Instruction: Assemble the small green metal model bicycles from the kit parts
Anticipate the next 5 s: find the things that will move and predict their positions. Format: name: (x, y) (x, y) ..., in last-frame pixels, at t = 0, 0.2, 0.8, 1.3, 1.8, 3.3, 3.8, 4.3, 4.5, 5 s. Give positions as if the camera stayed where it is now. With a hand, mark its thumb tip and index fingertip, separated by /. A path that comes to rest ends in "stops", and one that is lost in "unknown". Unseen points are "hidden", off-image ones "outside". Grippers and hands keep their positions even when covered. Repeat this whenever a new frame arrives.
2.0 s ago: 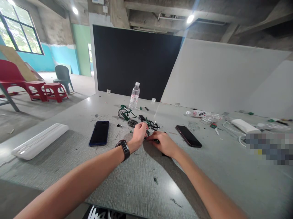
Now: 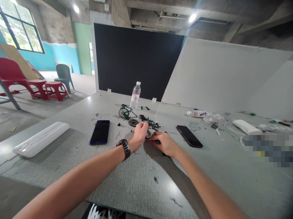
green model fork with mudguard: hidden hidden hidden hidden (150, 126) (155, 128) stops
left hand: (148, 125)/(147, 128) (148, 125)/(148, 128) (148, 125)/(148, 128) (148, 125)/(148, 128) (148, 125)/(147, 128) (153, 130)/(152, 134) stops
right hand: (152, 142)/(145, 142) (152, 142)/(145, 142) (151, 143)/(144, 143) (151, 142)/(144, 143) (158, 129)/(154, 128) (160, 130)/(157, 129) (161, 130)/(156, 128) (162, 129)/(158, 128) stops

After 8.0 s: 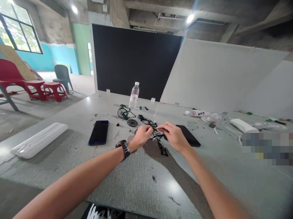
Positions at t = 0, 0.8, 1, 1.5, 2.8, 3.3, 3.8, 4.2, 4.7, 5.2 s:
black spoked model wheel: hidden hidden hidden hidden (146, 134) (147, 136) (148, 134) (148, 132) (151, 129) (157, 124)
green model fork with mudguard: (154, 128) (154, 127) (153, 125) (156, 125) (140, 119) hidden hidden hidden (145, 122) (147, 123)
left hand: (151, 129)/(149, 134) (152, 129)/(149, 134) (150, 127)/(150, 132) (155, 123)/(153, 132) (142, 118)/(143, 122) (139, 117)/(139, 122) (137, 117)/(138, 122) (138, 117)/(138, 122) (143, 119)/(143, 123) (145, 120)/(145, 122)
right hand: (160, 129)/(156, 130) (161, 129)/(156, 130) (161, 127)/(157, 127) (160, 128)/(159, 126) (161, 128)/(161, 127) (143, 140)/(143, 132) (149, 134)/(145, 131) (152, 132)/(148, 129) (153, 130)/(151, 129) (159, 125)/(159, 128)

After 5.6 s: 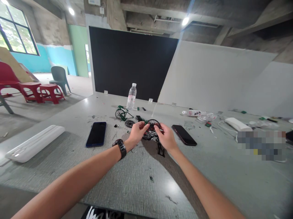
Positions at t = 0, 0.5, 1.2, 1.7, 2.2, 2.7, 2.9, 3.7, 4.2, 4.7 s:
right hand: (154, 126)/(153, 126) (154, 126)/(152, 125) (154, 126)/(151, 126) (155, 126)/(151, 127) (154, 126)/(151, 127) (154, 126)/(151, 128) (158, 123)/(154, 124) (162, 130)/(161, 129) (153, 138)/(153, 138) (152, 138)/(152, 138)

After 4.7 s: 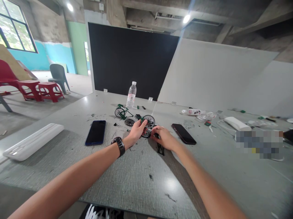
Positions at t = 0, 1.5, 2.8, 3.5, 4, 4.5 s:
right hand: (152, 137)/(152, 136) (155, 130)/(150, 129) (166, 158)/(163, 160) (141, 154)/(138, 154) (157, 129)/(155, 129) (158, 135)/(155, 132)

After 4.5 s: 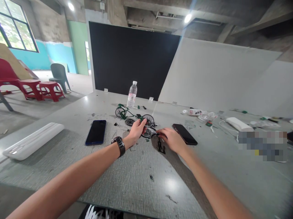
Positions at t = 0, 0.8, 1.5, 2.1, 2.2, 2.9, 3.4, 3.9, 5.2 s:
right hand: (159, 135)/(156, 132) (157, 133)/(156, 134) (157, 135)/(153, 135) (157, 133)/(155, 134) (158, 132)/(156, 133) (159, 138)/(156, 139) (165, 137)/(162, 138) (161, 137)/(157, 138) (157, 133)/(156, 134)

